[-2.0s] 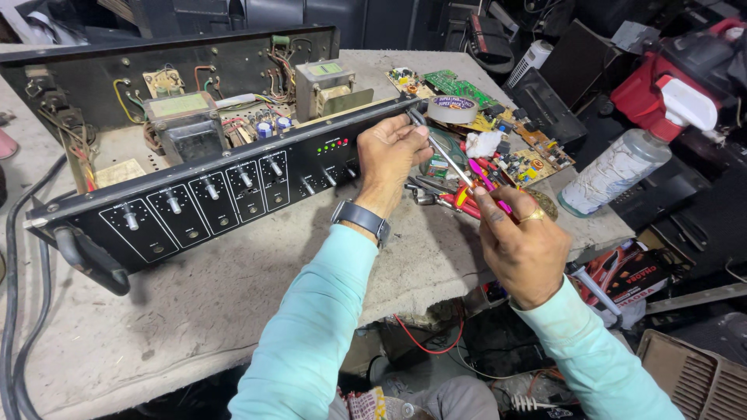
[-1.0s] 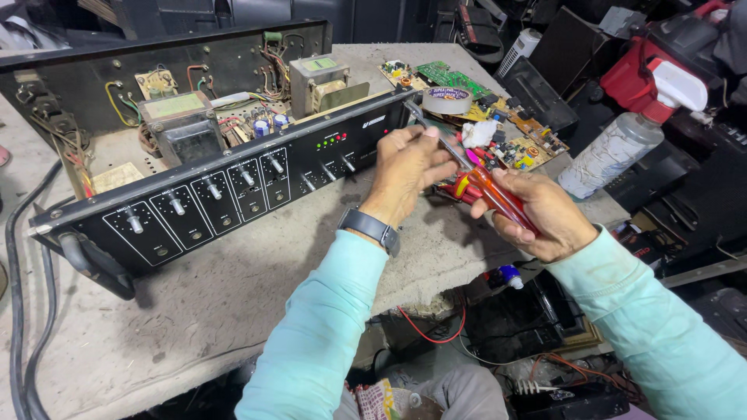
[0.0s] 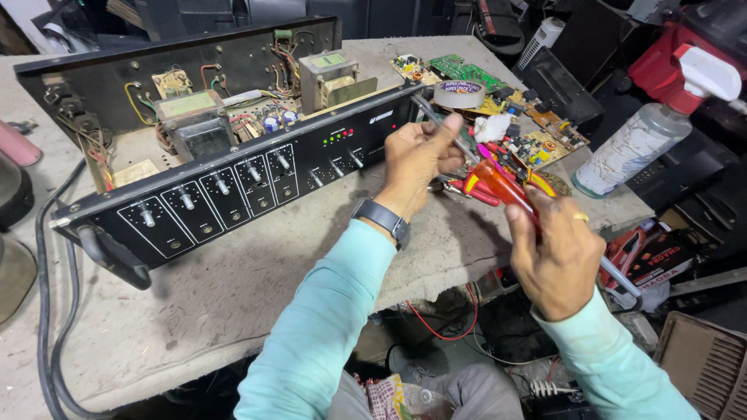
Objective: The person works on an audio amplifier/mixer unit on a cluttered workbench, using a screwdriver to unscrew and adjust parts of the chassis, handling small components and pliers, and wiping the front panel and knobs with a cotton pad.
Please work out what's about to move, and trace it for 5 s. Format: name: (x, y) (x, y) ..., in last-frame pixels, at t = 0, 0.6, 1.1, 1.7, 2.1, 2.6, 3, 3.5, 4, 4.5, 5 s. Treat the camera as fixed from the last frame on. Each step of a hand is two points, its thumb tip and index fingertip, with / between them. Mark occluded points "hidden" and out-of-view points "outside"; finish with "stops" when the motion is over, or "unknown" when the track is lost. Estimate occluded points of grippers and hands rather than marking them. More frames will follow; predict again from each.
red-handled screwdriver: (483, 169) (489, 171) (485, 167) (488, 165) (493, 162) (478, 158) (476, 157) (520, 309) (482, 397) (506, 350) (507, 348)
tiny metal screw: hidden hidden hidden hidden hidden hidden hidden hidden (395, 222) (435, 241) (430, 246)
left hand: (459, 121)/(450, 127) (471, 131)/(470, 131) (467, 128)/(460, 131) (457, 124)/(458, 121) (443, 113)/(428, 105) (384, 117)/(391, 106) (383, 127)/(389, 108) (353, 142)/(355, 130) (380, 231)/(380, 221) (413, 217)/(417, 221) (424, 236)/(428, 238)
right hand: (514, 204)/(531, 194) (500, 207)/(528, 182) (502, 206)/(530, 179) (499, 185)/(516, 172) (500, 175)/(509, 164) (504, 200)/(477, 154) (489, 188)/(475, 158) (525, 327)/(531, 298) (485, 416)/(491, 386) (508, 377)/(527, 352) (507, 369)/(526, 343)

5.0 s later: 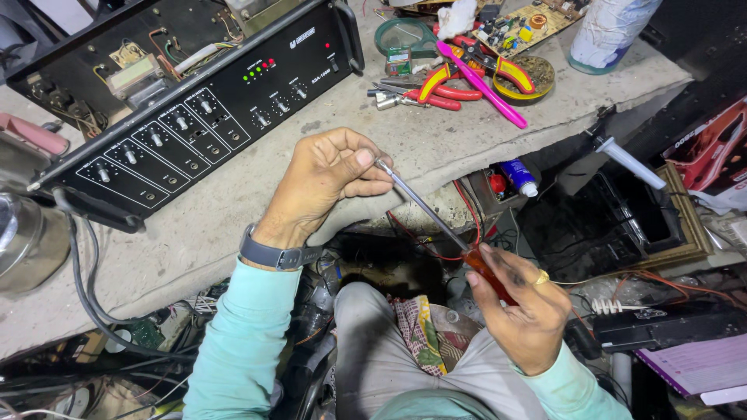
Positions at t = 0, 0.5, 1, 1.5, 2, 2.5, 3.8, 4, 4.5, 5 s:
red-handled screwdriver: (469, 253) (452, 236) (421, 162) (454, 150) (436, 134) (415, 125) (412, 118) (421, 115) (437, 113) (428, 116)
tiny metal screw: (378, 161) (383, 148) (356, 72) (395, 60) (370, 55) hidden hidden hidden hidden hidden
left hand: (366, 151)/(376, 153) (375, 138)/(381, 139) (365, 97)/(374, 91) (401, 117)/(385, 78) (381, 117)/(371, 91) (381, 119)/(378, 99) (381, 114)/(375, 88) (382, 112)/(374, 86) (410, 108)/(414, 100) (424, 109)/(420, 108)
right hand: (472, 274)/(486, 247) (455, 255)/(466, 228) (426, 183)/(434, 154) (460, 174)/(469, 145) (443, 155)/(451, 128) (423, 142)/(426, 119) (413, 138)/(432, 115) (428, 120)/(445, 123) (448, 101)/(441, 118) (465, 155)/(483, 125)

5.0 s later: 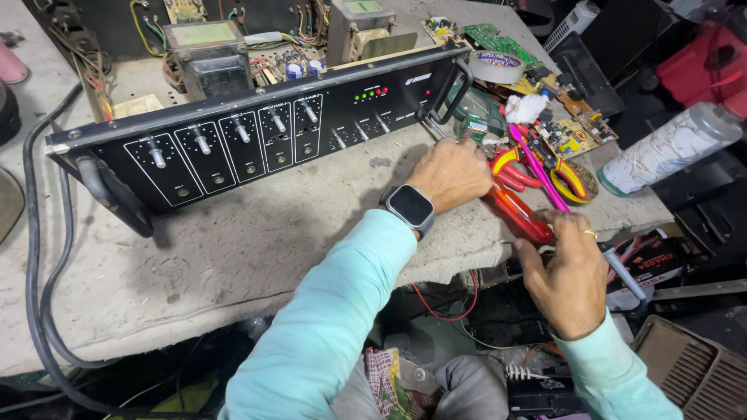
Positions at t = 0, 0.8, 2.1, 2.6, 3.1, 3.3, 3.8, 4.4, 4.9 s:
red-handled screwdriver: (493, 191) (484, 197) (477, 181) (474, 186) (477, 181) (481, 186) (493, 187) (528, 191) (534, 186)
left hand: (469, 177)/(464, 174) (485, 173)/(479, 169) (480, 167)/(476, 163) (473, 168)/(469, 167) (469, 163)/(468, 159) (460, 156)/(463, 152) (423, 79)/(428, 47) (391, 105)/(402, 47) (381, 107)/(398, 49)
right hand: (522, 238)/(546, 217) (550, 222)/(536, 239) (517, 207)/(541, 202) (505, 194)/(523, 197) (501, 201)/(526, 186) (495, 198)/(511, 203) (470, 189)/(479, 198) (466, 202)/(479, 196) (463, 205)/(479, 210)

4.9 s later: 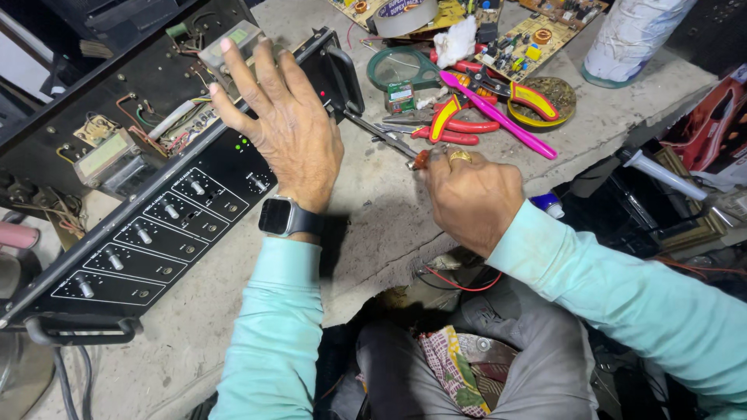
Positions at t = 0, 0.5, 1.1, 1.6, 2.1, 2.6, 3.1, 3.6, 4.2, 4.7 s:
red-handled screwdriver: (420, 159) (422, 157) (407, 159) (404, 159) (417, 211) (295, 205) stops
small cotton piece: hidden hidden hidden hidden hidden hidden (338, 99) (351, 112) hidden hidden
left hand: (303, 116)/(276, 57) (308, 120)/(276, 56) (309, 124)/(284, 53) (306, 118)/(286, 55) (274, 107)/(268, 55) (245, 97)/(232, 63) (238, 92)/(205, 55) (240, 91)/(200, 47) (263, 90)/(219, 53) (270, 90)/(229, 53)
right hand: (425, 177)/(444, 174) (423, 163)/(441, 159) (417, 162)/(418, 150) (427, 162)/(417, 154) (424, 205)/(423, 186) (435, 83)/(445, 73) (347, 108)/(345, 100) (362, 110)/(354, 104) (355, 114)/(353, 102) (353, 119)/(363, 110)

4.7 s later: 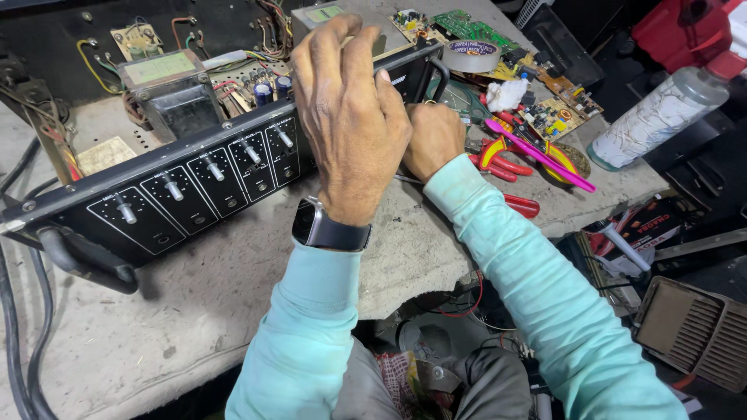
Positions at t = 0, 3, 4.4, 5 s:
pink toothbrush: (539, 155) (539, 155) (426, 99) (424, 103)
small cotton piece: hidden (417, 116) (402, 143) (402, 143)
left hand: (381, 77)/(371, 31) (358, 168)/(312, 173) (420, 207)/(413, 201) (420, 218)/(416, 207)
right hand: (396, 130)/(406, 126) (422, 123)/(431, 125) (445, 95)/(445, 86) (447, 100)/(448, 91)

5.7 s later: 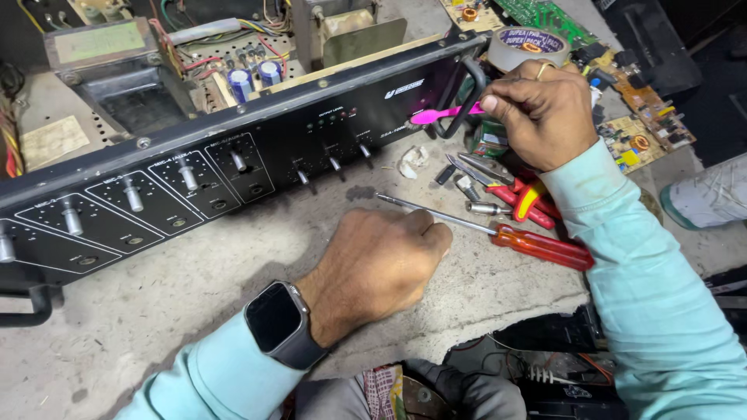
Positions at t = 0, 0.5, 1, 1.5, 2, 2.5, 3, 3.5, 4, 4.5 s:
pink toothbrush: (449, 112) (474, 107) (453, 109) (444, 110) (450, 107) (468, 114) (545, 82) (492, 126) (424, 125) (428, 125)
left hand: (426, 261)/(422, 247) (424, 264)/(420, 253) (429, 263)/(422, 253) (433, 264)/(430, 254) (436, 266)/(434, 254) (448, 264)/(433, 256) (441, 223)/(422, 166) (455, 222)/(426, 158) (454, 225)/(411, 180) (455, 224)/(418, 193)
right hand: (486, 105)/(492, 98) (504, 99)/(508, 94) (480, 100)/(487, 93) (477, 99)/(486, 89) (482, 93)/(490, 89) (491, 105)/(491, 95) (534, 89)/(559, 79) (477, 126)/(528, 126) (448, 120)/(474, 105) (463, 113)/(480, 99)

